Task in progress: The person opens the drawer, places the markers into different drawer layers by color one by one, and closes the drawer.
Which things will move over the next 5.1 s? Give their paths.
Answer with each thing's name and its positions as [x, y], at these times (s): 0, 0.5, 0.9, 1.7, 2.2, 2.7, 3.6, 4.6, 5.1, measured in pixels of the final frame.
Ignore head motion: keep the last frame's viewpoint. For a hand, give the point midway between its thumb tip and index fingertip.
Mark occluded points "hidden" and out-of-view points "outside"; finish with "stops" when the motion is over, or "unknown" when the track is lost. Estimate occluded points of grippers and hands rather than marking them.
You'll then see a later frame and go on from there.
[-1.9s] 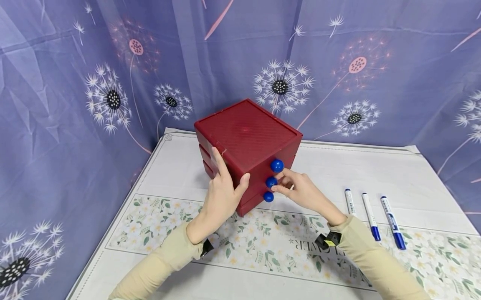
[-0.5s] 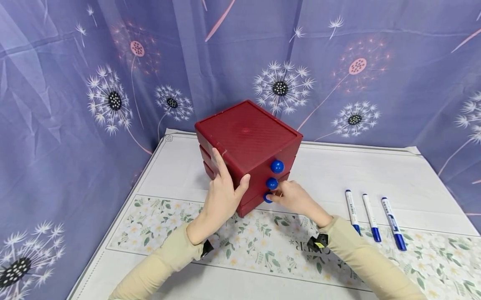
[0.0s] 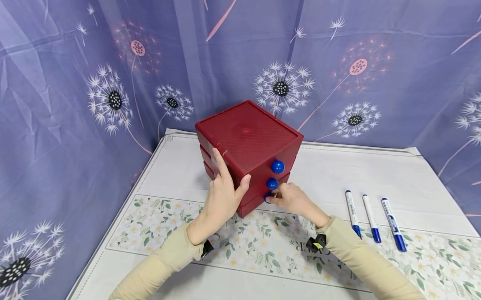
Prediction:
right hand: [275, 203] [275, 204] [275, 204] [277, 206] [278, 207] [278, 208] [281, 211] [282, 214] [284, 215]

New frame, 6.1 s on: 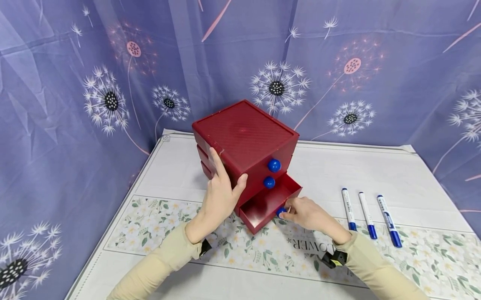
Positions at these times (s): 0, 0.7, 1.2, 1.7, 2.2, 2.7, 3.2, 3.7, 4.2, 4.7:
white marker with blue cap and small print: [349, 210] [349, 210] [349, 210] [349, 210] [349, 210] [350, 214] [348, 212] [339, 207] [326, 193] [321, 183]
right hand: [284, 217] [285, 218] [293, 217] [318, 208] [348, 210] [354, 211] [353, 220] [349, 219] [340, 210] [334, 198]

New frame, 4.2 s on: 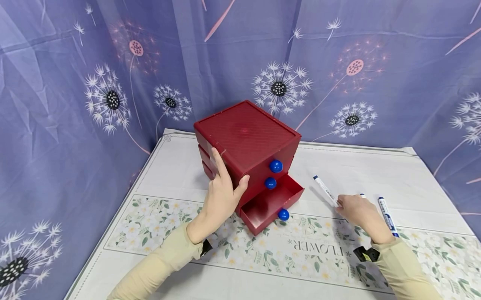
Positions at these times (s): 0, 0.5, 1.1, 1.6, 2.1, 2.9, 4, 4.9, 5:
white marker with blue cap and small print: [328, 194] [324, 184] [311, 184] [297, 188] [289, 196] [275, 209] [271, 212] stops
right hand: [341, 211] [335, 199] [324, 190] [312, 189] [303, 189] [296, 195] [328, 188] [360, 195] [364, 196]

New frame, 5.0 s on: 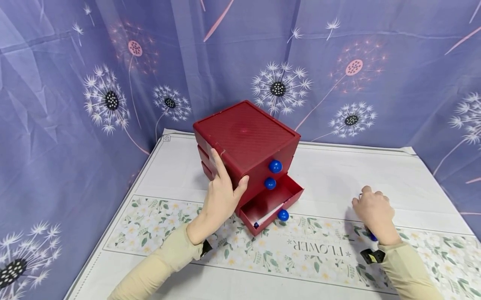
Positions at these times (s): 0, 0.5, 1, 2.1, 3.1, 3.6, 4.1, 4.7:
plain white marker with blue cap: [372, 236] [367, 216] [367, 216] [355, 198] [335, 185] [322, 183] [308, 188] [303, 189]
right hand: [364, 196] [374, 211] [374, 219] [362, 209] [342, 192] [331, 187] [320, 190] [315, 191]

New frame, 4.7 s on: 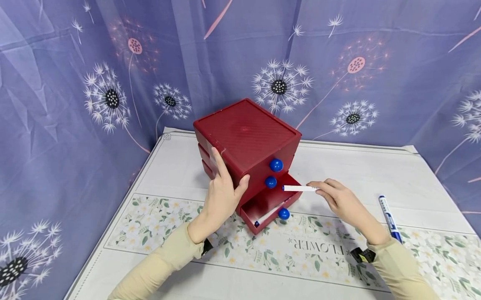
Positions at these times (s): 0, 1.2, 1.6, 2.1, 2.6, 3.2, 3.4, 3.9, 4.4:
plain white marker with blue cap: [304, 188] [289, 190] [285, 198] [279, 202] [279, 181] stops
right hand: [315, 190] [307, 188] [301, 193] [294, 198] [296, 197] [317, 192] [323, 190] [345, 186] [365, 190]

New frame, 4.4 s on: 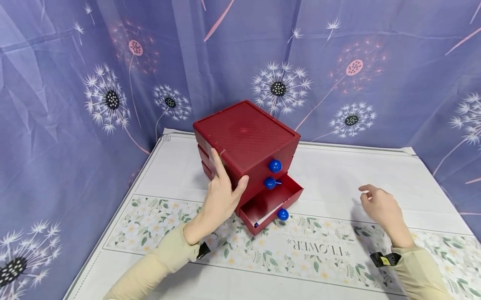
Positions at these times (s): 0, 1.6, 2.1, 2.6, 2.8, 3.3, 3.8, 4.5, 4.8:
thick marker with blue cap and blue label: hidden hidden hidden [365, 204] [360, 200] [348, 193] [339, 192] [329, 193] [323, 192]

